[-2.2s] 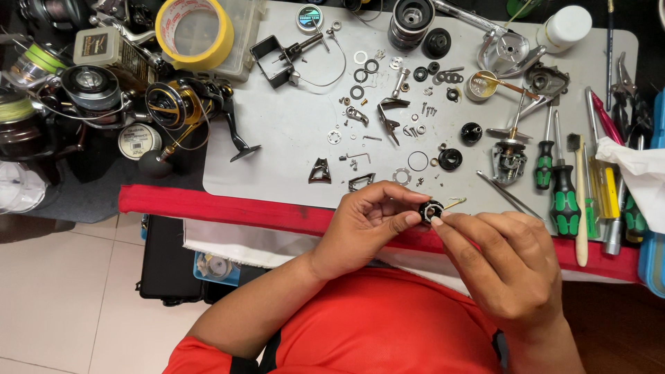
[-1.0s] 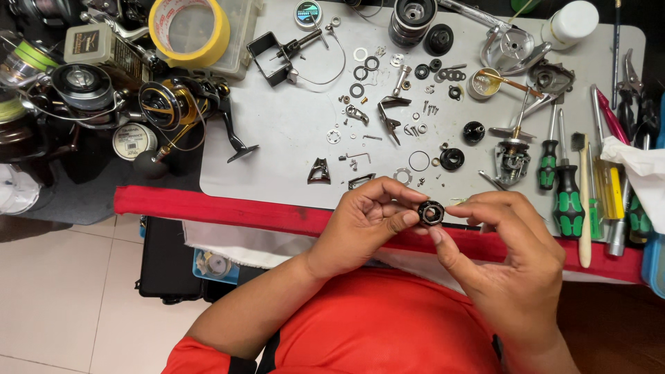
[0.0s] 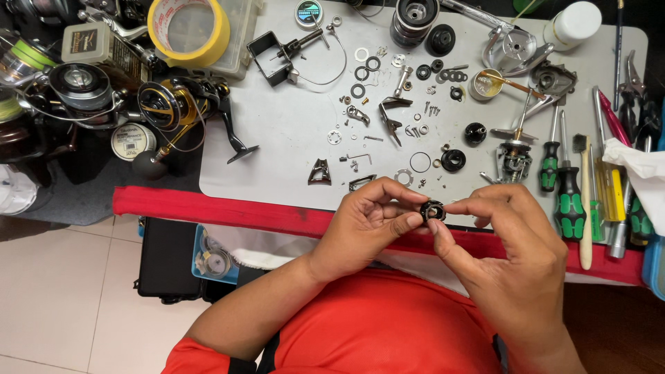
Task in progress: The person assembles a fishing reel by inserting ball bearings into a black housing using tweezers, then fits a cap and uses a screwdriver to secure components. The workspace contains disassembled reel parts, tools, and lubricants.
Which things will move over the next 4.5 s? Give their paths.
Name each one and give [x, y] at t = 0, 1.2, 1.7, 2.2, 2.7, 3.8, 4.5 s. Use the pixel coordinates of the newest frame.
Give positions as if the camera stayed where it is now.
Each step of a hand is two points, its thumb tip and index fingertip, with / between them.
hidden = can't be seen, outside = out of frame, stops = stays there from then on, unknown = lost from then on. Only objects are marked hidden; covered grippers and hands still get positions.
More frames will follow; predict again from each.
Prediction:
black ring-shaped bearing housing: [432, 212] [432, 213] [431, 210] [414, 199] [441, 150] [474, 62] [472, 60]
metal tweezers: [489, 179] [489, 179] [489, 179] [489, 179] [529, 191] [518, 164] [511, 159]
left hand: [418, 219]/[421, 204] [417, 219]/[421, 205] [415, 216]/[419, 203] [401, 207]/[409, 185] [429, 159]/[433, 136] [460, 67]/[470, 50] [460, 68]/[466, 56]
right hand: [436, 218]/[452, 205] [447, 211]/[449, 199] [437, 230]/[447, 189] [530, 214]/[536, 204] [516, 218]/[518, 199] [495, 200]/[487, 186] [487, 199]/[487, 189]

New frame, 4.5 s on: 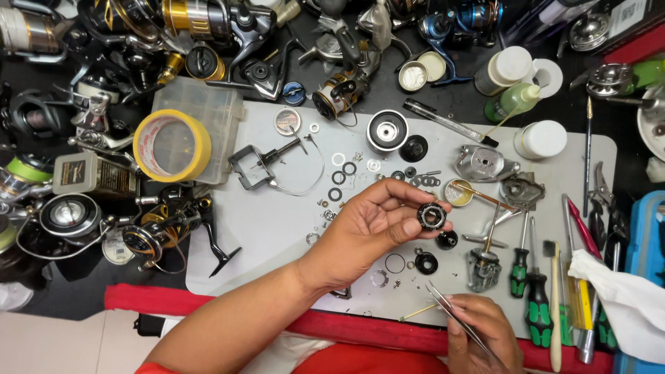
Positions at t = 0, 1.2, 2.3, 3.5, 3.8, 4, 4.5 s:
black ring-shaped bearing housing: [431, 216] [444, 235] [458, 270] [457, 266] [457, 266] [456, 266] [455, 261]
metal tweezers: [463, 325] [456, 326] [527, 312] [516, 313] [513, 313] [513, 314] [559, 328]
left hand: [419, 227]/[428, 207] [433, 248]/[445, 219] [442, 277]/[455, 252] [443, 273]/[454, 250] [443, 273]/[455, 250] stops
right hand: [455, 320]/[456, 307] [440, 315]/[443, 308] [518, 306]/[520, 293] [503, 304]/[507, 296] [495, 303]/[500, 292] [496, 305]/[498, 291] [551, 327]/[560, 313]

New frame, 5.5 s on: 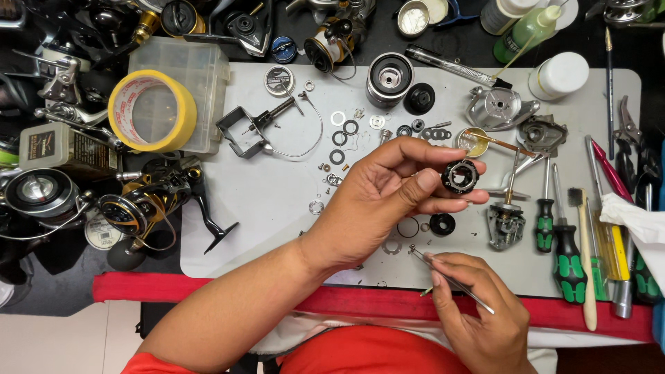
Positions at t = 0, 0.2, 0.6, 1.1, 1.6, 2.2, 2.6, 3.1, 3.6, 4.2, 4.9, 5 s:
black ring-shaped bearing housing: [460, 177] [458, 177] [469, 191] [480, 205] [478, 203] [477, 200] [477, 198] [478, 200] [458, 169] [453, 163] [456, 168] [460, 172]
metal tweezers: [452, 280] [450, 281] [571, 284] [572, 244] [560, 242] [562, 247] [547, 252] [546, 258] [558, 266] [458, 282] [455, 280] [483, 278]
left hand: [436, 177]/[458, 159] [435, 176]/[453, 163] [448, 193]/[469, 164] [460, 204]/[485, 187] [462, 201]/[486, 187] [460, 200]/[485, 183] [459, 201]/[482, 184] [463, 204]/[485, 185] [444, 177]/[470, 152] [440, 178]/[456, 146] [442, 182]/[456, 155] [443, 185]/[458, 157]
right hand: [434, 276]/[438, 266] [433, 278]/[434, 267] [531, 260]/[529, 255] [556, 233]/[556, 223] [540, 227]/[538, 221] [542, 233]/[541, 224] [527, 238]/[534, 232] [521, 240]/[526, 235] [538, 255]/[546, 244] [436, 274]/[439, 266] [435, 269]/[437, 264] [456, 263]/[458, 260]

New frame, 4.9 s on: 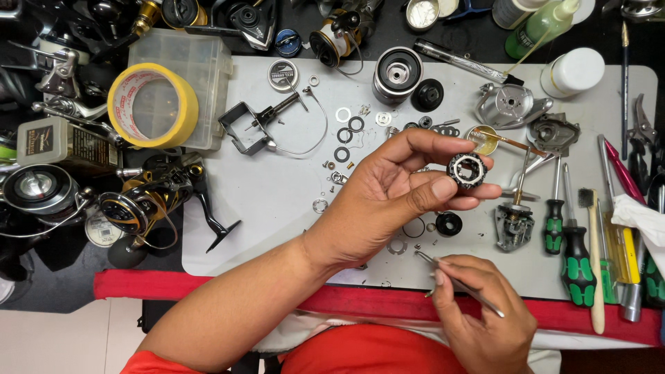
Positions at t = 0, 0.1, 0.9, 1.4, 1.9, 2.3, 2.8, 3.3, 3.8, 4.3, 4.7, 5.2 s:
black ring-shaped bearing housing: [467, 170] [470, 175] [494, 210] [494, 209] [494, 209] [492, 205] [490, 203] [472, 179] [470, 173] stops
metal tweezers: [461, 284] [490, 282] [590, 260] [575, 257] [574, 256] [580, 257] [602, 271] [502, 288] [461, 283] [458, 280] [451, 272] [457, 271]
left hand: [451, 185]/[466, 156] [452, 188]/[468, 158] [477, 227]/[497, 195] [477, 226]/[498, 192] [478, 224]/[494, 194] [477, 221]/[495, 190] [475, 219]/[494, 186] [458, 198]/[480, 159] [455, 198]/[474, 154] [450, 177]/[476, 150] [447, 177]/[470, 154] [450, 178]/[471, 155]
right hand: [440, 272]/[442, 266] [462, 266]/[465, 263] [570, 246]/[579, 241] [556, 240]/[560, 234] [555, 238]/[564, 235] [559, 242]/[569, 235] [600, 256]/[608, 256] [483, 274]/[487, 266] [448, 281]/[444, 269] [447, 287]/[438, 270] [450, 284]/[433, 267] [449, 280]/[431, 265]

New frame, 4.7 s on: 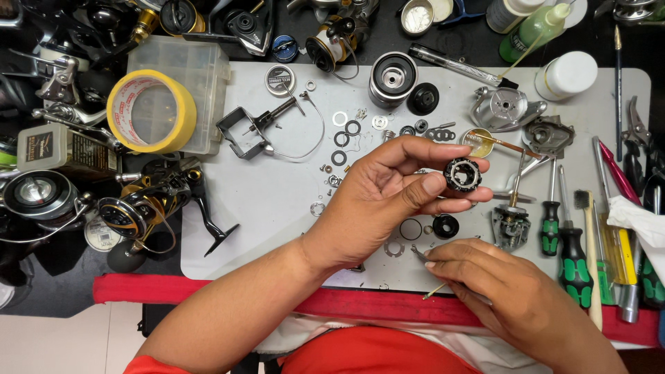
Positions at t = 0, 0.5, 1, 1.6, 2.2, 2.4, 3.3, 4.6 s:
black ring-shaped bearing housing: [462, 175] [464, 177] [463, 178] [464, 180] [475, 199] [480, 208] [484, 209] [468, 186]
metal tweezers: [447, 274] [453, 273] [453, 271] [457, 268] [590, 254] [587, 234] [577, 234] [462, 284]
left hand: [440, 181]/[463, 157] [443, 182]/[464, 158] [443, 185]/[463, 160] [443, 188]/[464, 160] [460, 216]/[481, 174] [465, 224]/[481, 183] [467, 222]/[483, 189] [458, 206]/[475, 162]
right hand: [446, 287]/[429, 270] [445, 282]/[427, 268] [445, 280]/[429, 266] [446, 279]/[433, 263] [580, 251]/[589, 243] [575, 231]/[587, 224] [556, 228]/[563, 222] [443, 284]/[445, 269]

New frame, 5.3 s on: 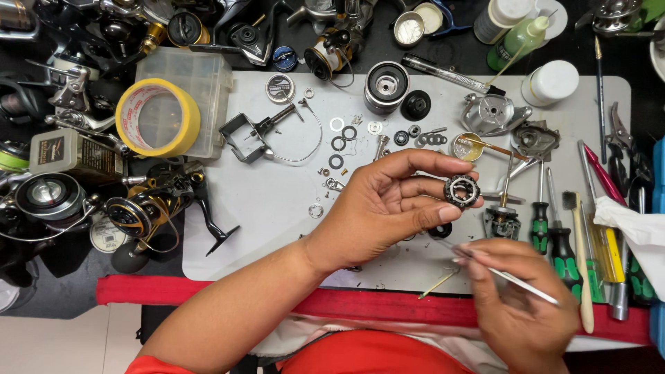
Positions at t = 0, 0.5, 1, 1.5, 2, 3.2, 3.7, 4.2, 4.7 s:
black ring-shaped bearing housing: [461, 190] [464, 194] [468, 197] [468, 198] [467, 197] [447, 176] [453, 177] [455, 183] [460, 195]
metal tweezers: [501, 273] [561, 221] [551, 222] [547, 222] [554, 224] [449, 277] [474, 269] [562, 212] [546, 209]
left hand: [452, 216]/[460, 171] [460, 220]/[471, 176] [462, 223]/[471, 182] [461, 223]/[469, 183] [462, 223]/[471, 182] [447, 202]/[442, 163] [450, 204]/[451, 163] [456, 208]/[454, 166] [463, 220]/[467, 181]
right hand: [464, 262]/[469, 255] [549, 211]/[555, 207] [535, 214]/[541, 210] [531, 211]/[534, 210] [541, 217]/[548, 210] [428, 271]/[434, 260] [447, 268]/[450, 258] [548, 204]/[554, 201] [529, 203]/[536, 198]

